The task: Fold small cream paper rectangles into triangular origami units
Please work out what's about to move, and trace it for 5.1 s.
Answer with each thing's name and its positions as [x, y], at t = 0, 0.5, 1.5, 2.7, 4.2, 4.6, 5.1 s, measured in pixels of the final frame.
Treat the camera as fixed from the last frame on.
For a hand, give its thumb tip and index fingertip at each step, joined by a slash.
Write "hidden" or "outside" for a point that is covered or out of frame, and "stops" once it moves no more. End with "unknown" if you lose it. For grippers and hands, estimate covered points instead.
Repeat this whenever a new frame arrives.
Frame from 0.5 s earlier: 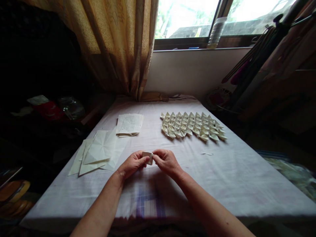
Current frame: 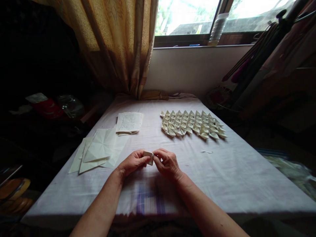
small folded cream paper: [149, 157] [150, 157] [152, 154] [148, 152] [152, 145] stops
left hand: [152, 157]/[149, 161] [153, 157]/[151, 159] [154, 154]/[151, 156] [147, 148]/[147, 152] [152, 159]/[156, 149] [151, 158]/[156, 149] [148, 161]/[155, 150]
right hand: [154, 156]/[151, 159] [152, 153]/[152, 159] [154, 149]/[153, 156] [151, 156]/[152, 147] [157, 151]/[153, 145] [159, 157]/[155, 148] [159, 157]/[156, 148]

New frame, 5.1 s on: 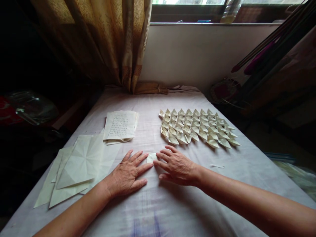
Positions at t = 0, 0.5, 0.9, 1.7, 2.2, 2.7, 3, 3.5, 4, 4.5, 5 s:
small folded cream paper: [152, 158] [151, 160] [153, 159] [151, 158] [149, 159] [148, 161] [149, 159] [150, 165] stops
left hand: [145, 181]/[153, 165] [149, 180]/[154, 166] [150, 180]/[155, 166] [144, 167]/[148, 160] [144, 166]/[145, 153] [141, 163]/[144, 153] [149, 172]/[152, 162] [146, 169]/[149, 164] [151, 169]/[149, 169] [146, 162]/[145, 165] [147, 160]/[145, 162]
right hand: [159, 177]/[154, 163] [152, 166]/[151, 157] [158, 169]/[154, 157] [155, 167]/[153, 162] [155, 158]/[151, 161] [155, 163]/[152, 155] [154, 162]/[150, 156] [153, 174]/[152, 168] [153, 168]/[154, 168] [155, 161]/[157, 165] [155, 158]/[158, 163]

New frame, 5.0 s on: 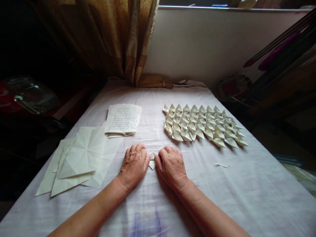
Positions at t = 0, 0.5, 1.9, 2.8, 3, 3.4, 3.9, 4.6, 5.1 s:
small folded cream paper: [152, 160] [153, 160] [154, 162] [148, 164] [148, 166] [147, 164] [146, 163] [147, 164] [150, 163]
left hand: [149, 155]/[147, 157] [146, 156]/[145, 158] [153, 157]/[154, 157] [144, 168]/[146, 170] [143, 171]/[144, 173] [142, 165]/[142, 169] [141, 165]/[142, 164] [142, 166]/[146, 161] [147, 168]/[147, 164]
right hand: [157, 154]/[160, 159] [159, 155]/[159, 158] [165, 154]/[162, 152] [153, 167]/[152, 169] [153, 169]/[152, 171] [152, 161]/[155, 164] [152, 160]/[155, 163] [151, 164]/[154, 160] [153, 165]/[150, 158]

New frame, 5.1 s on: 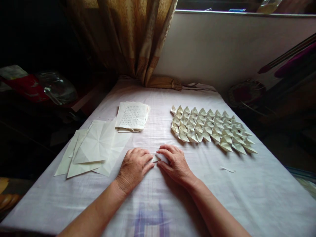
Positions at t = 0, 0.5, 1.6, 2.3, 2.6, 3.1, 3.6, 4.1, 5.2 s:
small folded cream paper: [156, 159] [159, 151] [160, 154] [159, 156] [160, 152] stops
left hand: [153, 163]/[153, 159] [159, 149]/[157, 151] [163, 153]/[162, 160] [159, 149]/[157, 157] [162, 155]/[161, 157] [161, 153]/[160, 160] [162, 153]/[159, 159] [162, 150]/[159, 153] [159, 156]/[162, 147]
right hand: [159, 161]/[156, 154] [165, 153]/[164, 157] [165, 156]/[162, 160] [165, 155]/[162, 159] [166, 153]/[162, 156] [167, 156]/[164, 163] [166, 155]/[161, 156] [163, 156]/[158, 155] [165, 156]/[158, 150]

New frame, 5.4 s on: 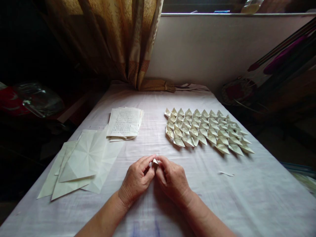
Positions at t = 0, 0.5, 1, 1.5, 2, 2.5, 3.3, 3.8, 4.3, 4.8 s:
small folded cream paper: [155, 162] [156, 164] [156, 164] [156, 165] [157, 168] [156, 169] [157, 167] [157, 168] [156, 168] [156, 171]
left hand: [152, 167]/[158, 157] [146, 167]/[152, 164] [152, 169]/[154, 165] [154, 170]/[158, 165] [153, 174]/[158, 168] [150, 180]/[158, 173] [148, 182]/[158, 176] stops
right hand: [160, 166]/[155, 159] [162, 166]/[157, 163] [160, 166]/[155, 164] [162, 168]/[155, 166] [161, 173]/[157, 169] [163, 179]/[157, 173] [165, 177]/[158, 172] [165, 176]/[158, 168] [162, 172]/[157, 169] [161, 173]/[154, 166]

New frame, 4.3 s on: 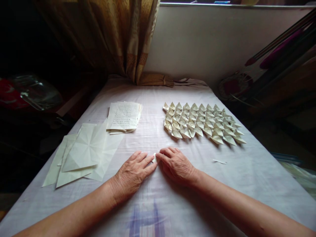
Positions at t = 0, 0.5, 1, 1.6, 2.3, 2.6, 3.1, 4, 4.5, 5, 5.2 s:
small folded cream paper: [155, 158] [154, 160] [155, 159] [154, 159] [159, 160] [154, 157] [145, 141] [147, 138] [149, 139] [150, 137] [151, 140]
left hand: [148, 171]/[157, 164] [148, 172]/[156, 165] [149, 172]/[156, 164] [149, 164]/[152, 162] [156, 162]/[156, 160] [154, 155]/[156, 157] [145, 136]/[146, 139] [148, 141]/[148, 143] [151, 142]/[150, 146] [151, 142]/[148, 149] [152, 144]/[149, 151]
right hand: [160, 161]/[156, 158] [159, 162]/[153, 156] [162, 164]/[156, 157] [160, 168]/[154, 163] [161, 164]/[161, 161] [153, 157]/[156, 163] [147, 139]/[145, 145] [150, 135]/[150, 141] [152, 134]/[151, 139] [153, 133]/[149, 137] [153, 134]/[152, 141]

